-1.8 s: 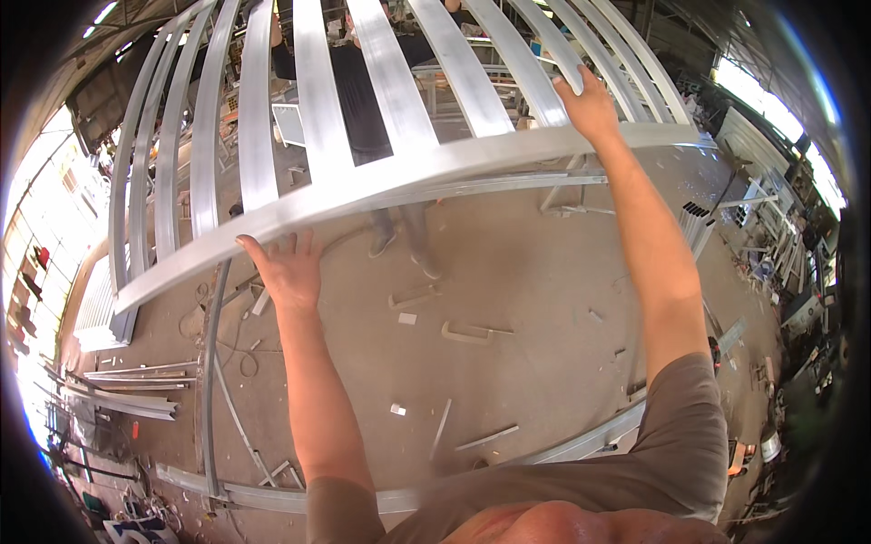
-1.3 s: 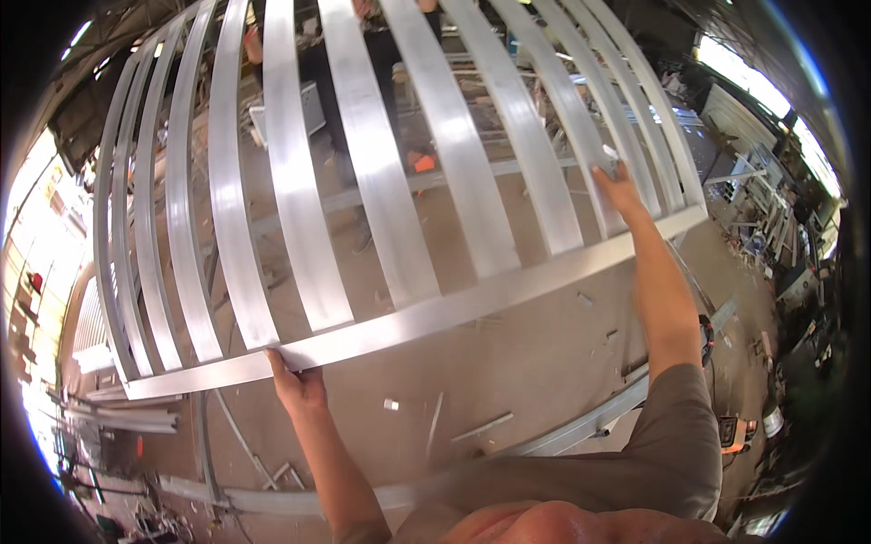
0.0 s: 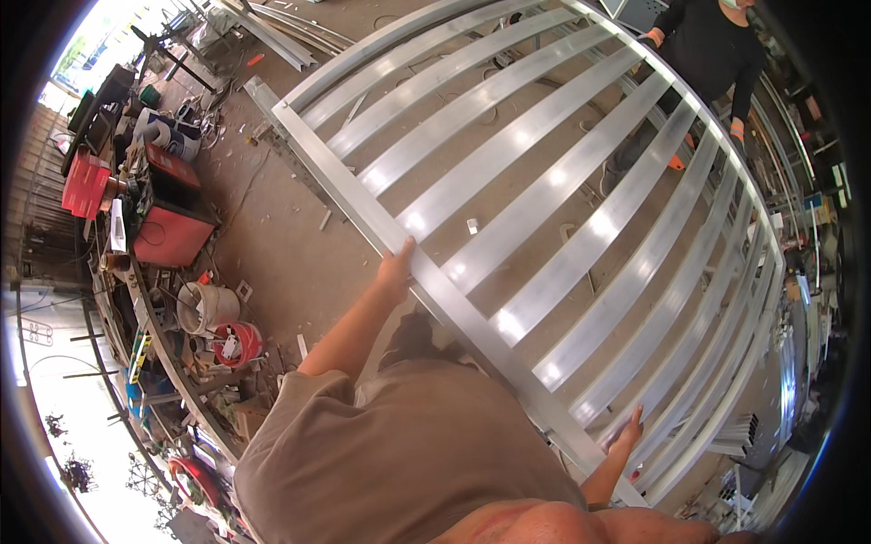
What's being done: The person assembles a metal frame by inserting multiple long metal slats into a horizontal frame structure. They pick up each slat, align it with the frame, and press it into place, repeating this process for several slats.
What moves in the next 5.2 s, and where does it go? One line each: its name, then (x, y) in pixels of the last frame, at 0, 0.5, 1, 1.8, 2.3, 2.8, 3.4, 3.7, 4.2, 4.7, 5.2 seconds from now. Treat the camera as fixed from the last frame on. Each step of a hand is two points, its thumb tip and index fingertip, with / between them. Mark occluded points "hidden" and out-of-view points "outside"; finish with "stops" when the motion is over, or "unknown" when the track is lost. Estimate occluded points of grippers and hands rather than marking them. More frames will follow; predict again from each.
slatted aluminum frame: (592, 224) (582, 232) (575, 235) (562, 241) (548, 255) (545, 260) (529, 210) (497, 177) (455, 129) (534, 204) (621, 395)
left hand: (411, 239)/(401, 248) (400, 250)/(395, 255) (398, 251)/(395, 254) (395, 251)/(393, 255) (399, 251)/(388, 264) (408, 253)/(393, 270) (397, 225)/(389, 199) (363, 195)/(362, 171) (337, 155)/(336, 142) (373, 181)/(373, 159) (518, 445)/(543, 425)
right hand: (640, 405)/(637, 416) (620, 414)/(616, 426) (616, 410)/(612, 423) (611, 405)/(607, 419) (606, 398)/(607, 414) (605, 391)/(607, 405) (564, 397)/(580, 405) (516, 338)/(536, 347) (477, 310)/(505, 318) (460, 345)/(484, 341) (421, 503)/(421, 500)

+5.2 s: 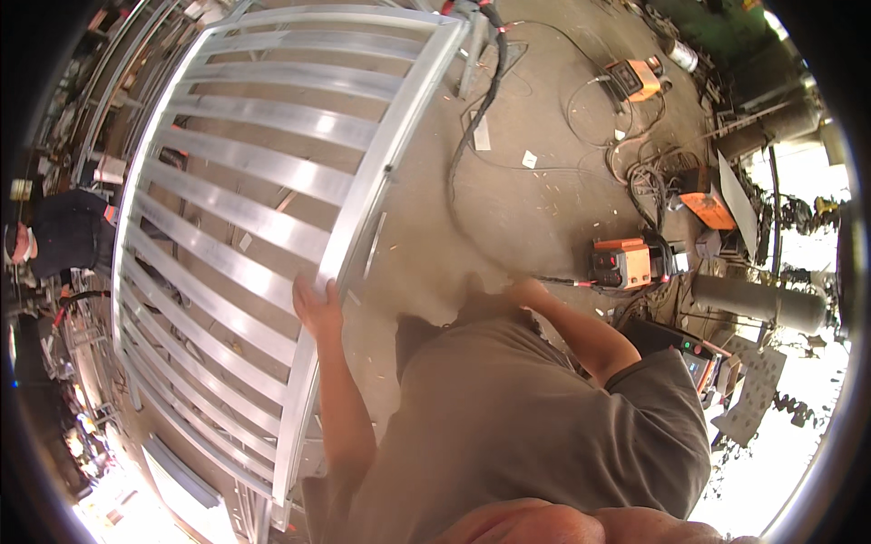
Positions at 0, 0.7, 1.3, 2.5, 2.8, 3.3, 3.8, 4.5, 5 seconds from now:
slatted aluminum frame: (218, 245) (273, 86) (243, 194) stops
stack of aluminum slats: hidden hidden hidden outside outside outside outside (364, 4) (287, 83)
left hand: (331, 284)/(298, 275) (378, 133)/(349, 119) (391, 49)/(357, 58) outside outside outside outside (534, 30)/(498, 64) (458, 89)/(450, 104)
right hand: (508, 297)/(508, 293) (560, 187)/(563, 189) outside outside outside outside outside outside (355, 41)/(343, 54)

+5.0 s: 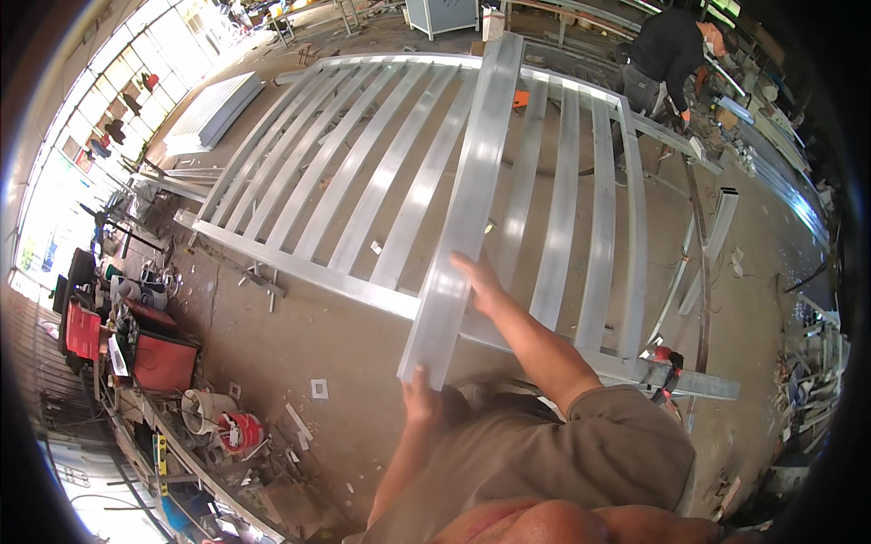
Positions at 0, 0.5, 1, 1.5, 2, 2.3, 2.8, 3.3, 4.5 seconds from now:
stack of aluminum slats: (474, 190) (442, 169) (438, 171) (423, 162) stops
long aluminum slat: hidden hidden hidden (421, 145) (575, 164) (607, 197) (599, 188) (595, 181) (593, 183)
left hand: (416, 366)/(415, 359) (387, 295)/(384, 289) (367, 268)/(374, 280) (393, 250)/(376, 227) (574, 235)/(556, 230) (604, 270)/(578, 261) (599, 259)/(581, 254) (596, 251)/(576, 246) (590, 255)/(568, 248)
right hand: (453, 255)/(457, 244) (406, 194)/(424, 187) (396, 179)/(413, 181) (421, 175)/(427, 187) (571, 249)/(581, 245) (605, 292)/(610, 285) (596, 281)/(603, 276) (592, 274)/(599, 270) (594, 271)/(598, 271)

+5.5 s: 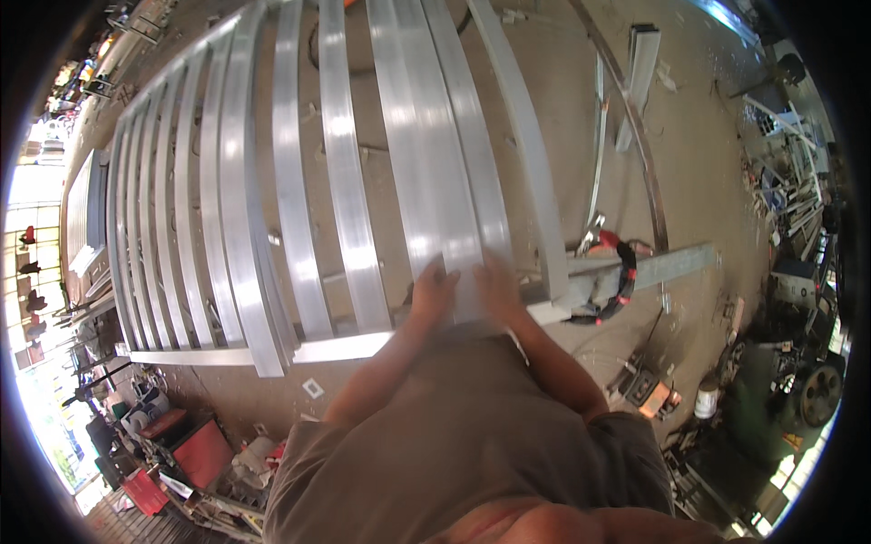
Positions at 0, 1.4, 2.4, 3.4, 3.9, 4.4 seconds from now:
stack of aluminum slats: (241, 190) (241, 190) (241, 190) (241, 190) (241, 190) (245, 214)
long aluminum slat: (433, 143) (456, 237) (458, 235) (458, 235) (449, 196) (420, 140)
left hand: (458, 270)/(440, 254) (449, 260)/(434, 240) (451, 259)/(433, 238) (453, 261)/(435, 238) (443, 267)/(424, 245) (269, 330)/(226, 313)
right hand: (478, 267)/(485, 251) (474, 281)/(479, 263) (481, 282)/(483, 268) (482, 280)/(483, 266) (491, 285)/(493, 269) (324, 325)/(325, 311)

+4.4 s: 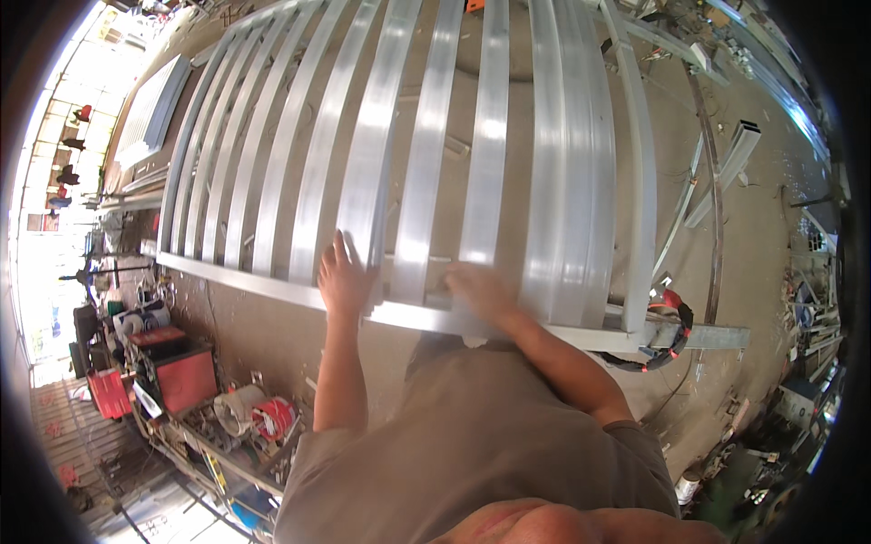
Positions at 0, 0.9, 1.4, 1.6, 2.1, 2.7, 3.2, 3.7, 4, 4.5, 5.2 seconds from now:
stack of aluminum slats: (367, 156) (363, 199) stops
long aluminum slat: hidden (483, 139) (510, 149) (512, 147) (513, 141) (516, 147) (505, 238) (501, 240) stops
left hand: (374, 268)/(336, 232) (466, 249)/(458, 250) (493, 248)/(481, 246) (495, 242)/(486, 241) (501, 236)/(488, 234) (496, 264)/(481, 240) (492, 258)/(480, 235) (491, 256)/(479, 233) stops
right hand: (454, 277)/(451, 266) (480, 253)/(497, 250) (505, 251)/(516, 250) (508, 245)/(519, 246) (512, 237)/(522, 239) (512, 241)/(523, 242) (508, 281)/(521, 267) stops

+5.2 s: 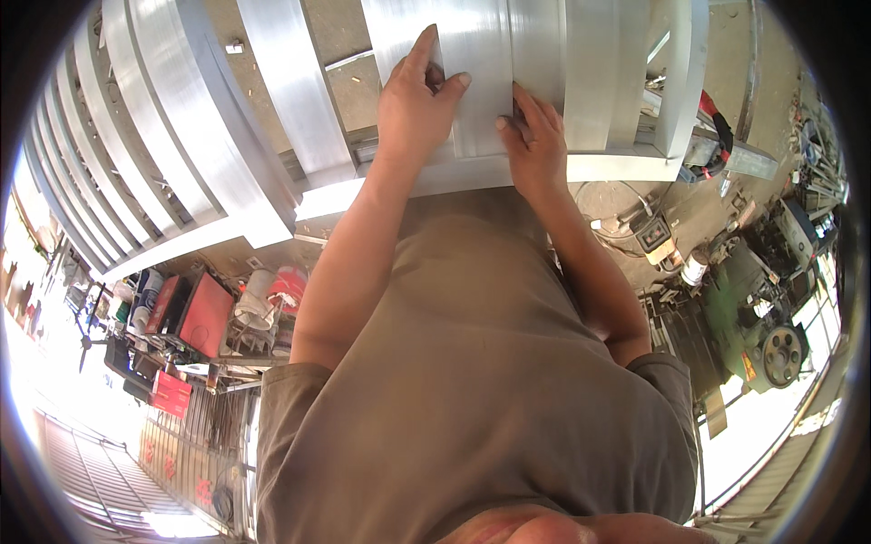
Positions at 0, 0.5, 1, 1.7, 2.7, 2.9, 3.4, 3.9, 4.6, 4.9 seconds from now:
long aluminum slat: (476, 54) (476, 51) outside stops
long aluminum slat: hidden hidden hidden (122, 52) outside outside outside outside (353, 73) (356, 73)
left hand: (466, 81)/(427, 36) (467, 79)/(426, 32) (276, 188)/(197, 194) (215, 205)/(231, 176) (319, 134)/(316, 124) (319, 131)/(312, 118) (317, 127)/(317, 119) (339, 116)/(319, 96) (339, 125)/(317, 88) (344, 115)/(320, 79)
right hand: (501, 120)/(514, 86) (507, 118)/(514, 86) (348, 192)/(345, 151) (237, 172)/(262, 137) (338, 122)/(361, 90) (334, 121)/(355, 89) (340, 109)/(363, 81) (359, 94)/(386, 70) (383, 120)/(400, 86) (386, 115)/(396, 82)

